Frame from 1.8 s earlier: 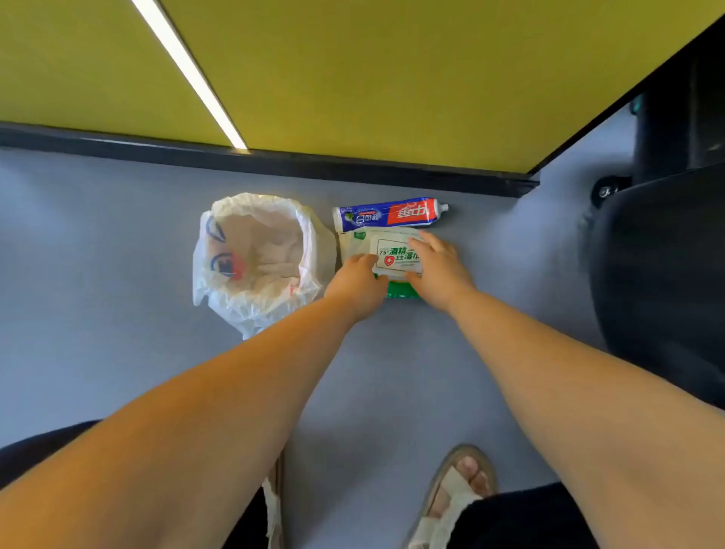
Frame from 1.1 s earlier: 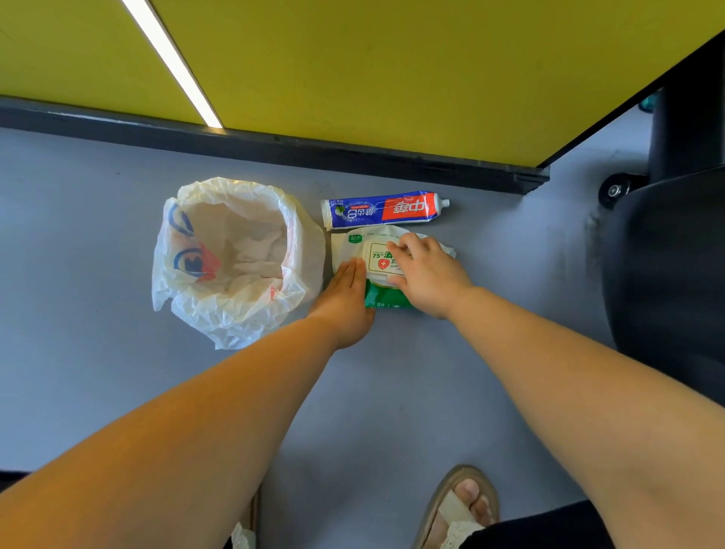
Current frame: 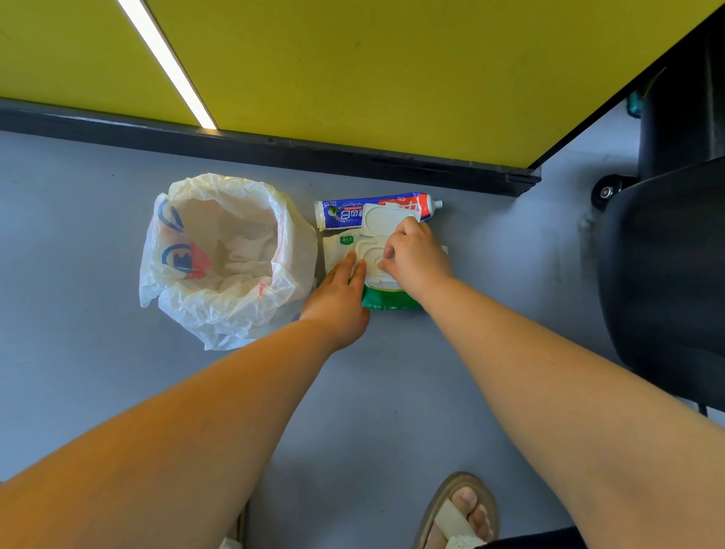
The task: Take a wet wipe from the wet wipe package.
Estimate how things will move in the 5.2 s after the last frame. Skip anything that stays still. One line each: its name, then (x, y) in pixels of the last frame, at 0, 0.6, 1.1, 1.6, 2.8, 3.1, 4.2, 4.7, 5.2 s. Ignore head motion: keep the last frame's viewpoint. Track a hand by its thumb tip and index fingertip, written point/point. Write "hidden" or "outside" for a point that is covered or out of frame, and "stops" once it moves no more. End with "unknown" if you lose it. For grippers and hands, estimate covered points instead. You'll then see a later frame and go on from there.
green and white wet wipe package: (381, 269) (378, 270) (379, 268) (388, 267) (404, 269) (410, 276) stops
white wet wipe: hidden hidden hidden hidden (422, 238) (415, 233) (411, 241) (408, 232) (413, 237)
left hand: (366, 301)/(358, 251) (366, 301)/(360, 252) (373, 284)/(362, 248) (381, 292)/(372, 249) (387, 278)/(384, 245) (417, 229)/(405, 212) (415, 220)/(411, 238) (373, 223)/(381, 223) (362, 226)/(368, 229)
right hand: (379, 253)/(387, 243) (378, 251)/(382, 243) (390, 247)/(386, 243) (391, 257)/(393, 256) (434, 221)/(441, 222) (417, 224)/(426, 218) (400, 256)/(420, 240) (423, 245)/(428, 227) (452, 234)/(459, 232)

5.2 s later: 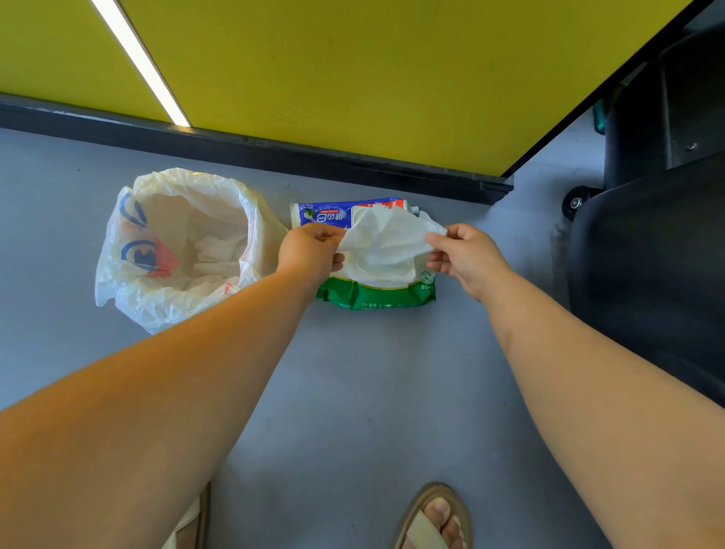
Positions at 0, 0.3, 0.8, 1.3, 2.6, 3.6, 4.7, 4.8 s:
white wet wipe: (387, 240) (381, 240) (383, 247) (424, 253) (461, 270) (426, 284) (393, 264) (393, 265)
white wet wipe: hidden hidden hidden (363, 246) (344, 215) hidden (360, 265) (359, 265)
left hand: (336, 228)/(343, 231) (363, 230)/(356, 240) (387, 251)/(376, 223) (345, 236)/(360, 223) (340, 218)/(336, 206) (370, 262)/(374, 255) (350, 265)/(336, 273) (350, 265)/(335, 268)
right hand: (426, 239)/(434, 237) (390, 231)/(398, 226) (379, 258)/(396, 252) (460, 230)/(450, 214) (444, 236)/(437, 237) (397, 266)/(402, 263) (382, 259)/(380, 255) (366, 273)/(377, 259)

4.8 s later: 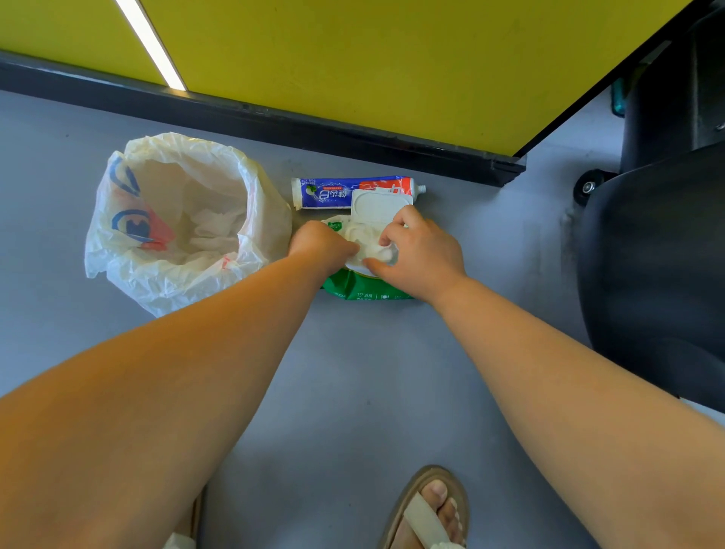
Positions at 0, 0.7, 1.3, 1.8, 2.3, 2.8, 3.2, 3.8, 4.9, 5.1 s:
green and white wet wipe package: (368, 260) (369, 258) (370, 257) (371, 257) (368, 255) (370, 258) (373, 259) (369, 259) (453, 291) (453, 291)
white wet wipe: (398, 245) (399, 250) (400, 254) (407, 244) (404, 241) (407, 248) (409, 253) (430, 307) hidden hidden
left hand: (353, 244)/(337, 248) (363, 238)/(354, 243) (362, 236)/(356, 241) (359, 238)/(352, 240) (361, 235)/(353, 239) (359, 236)/(352, 240) (349, 242)/(337, 248) (349, 287)/(360, 248) unknown
right hand: (370, 253)/(381, 239) (378, 243)/(377, 240) (383, 256)/(379, 244) (383, 243)/(383, 237) (386, 234)/(393, 232) (389, 254)/(382, 255) (419, 222)/(405, 214) (390, 259)/(406, 272) unknown

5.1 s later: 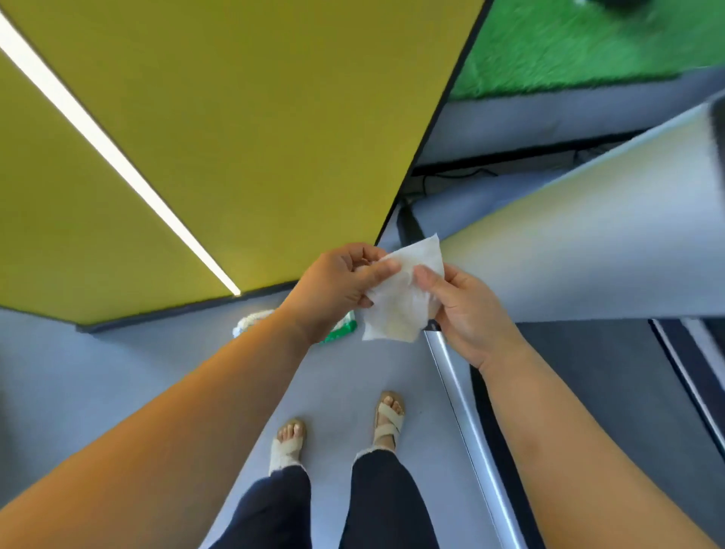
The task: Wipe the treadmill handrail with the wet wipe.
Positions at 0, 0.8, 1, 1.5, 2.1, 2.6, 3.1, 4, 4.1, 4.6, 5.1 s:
white wet wipe: (401, 291) outside outside outside hidden outside outside hidden hidden hidden hidden

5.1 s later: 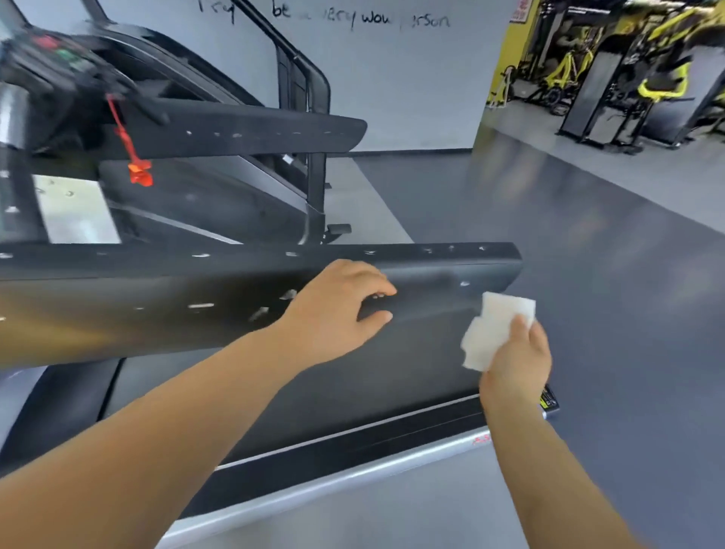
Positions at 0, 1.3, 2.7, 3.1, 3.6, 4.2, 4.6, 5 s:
white wet wipe: (496, 328) (481, 277) (477, 271) (472, 278) (457, 287) (422, 291) (386, 290) (397, 289)
left hand: (389, 309)/(394, 287) (394, 318)/(404, 269) (363, 307)/(366, 268) (364, 305)/(367, 266) (360, 304)/(367, 265) (318, 315)/(315, 272) (308, 311)/(313, 270) (305, 313)/(313, 274)
right hand: (521, 317)/(506, 310) (451, 286)/(487, 258) (447, 271)/(482, 263) (448, 277)/(483, 263) (423, 285)/(464, 274) (391, 303)/(416, 273) (344, 306)/(376, 267) (359, 288)/(401, 267)

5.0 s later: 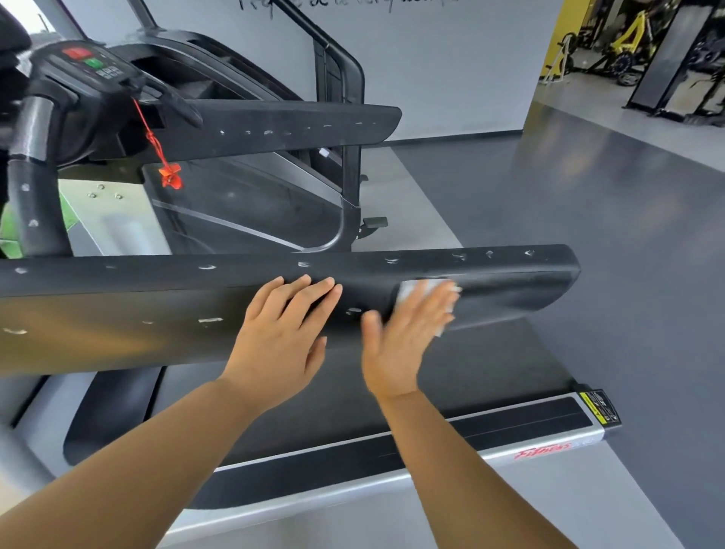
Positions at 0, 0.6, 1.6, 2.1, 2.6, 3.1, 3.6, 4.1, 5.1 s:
white wet wipe: (424, 302) (384, 320) (370, 309) (331, 309) (313, 317) (311, 328) (294, 334) (277, 317) (241, 314)
left hand: (319, 329)/(328, 286) (314, 336)/(327, 287) (260, 344)/(274, 294) (245, 343)/(271, 293) (223, 334)/(231, 284) (224, 330)/(232, 284) (201, 344)/(208, 295) (175, 350)/(184, 299) (144, 347)/(160, 298)
right hand: (379, 302)/(429, 276) (348, 335)/(377, 299) (330, 323)/(365, 285) (291, 331)/(318, 286) (269, 339)/(295, 293) (269, 336)/(317, 307) (253, 339)/(303, 312) (234, 324)/(275, 286) (205, 336)/(229, 288)

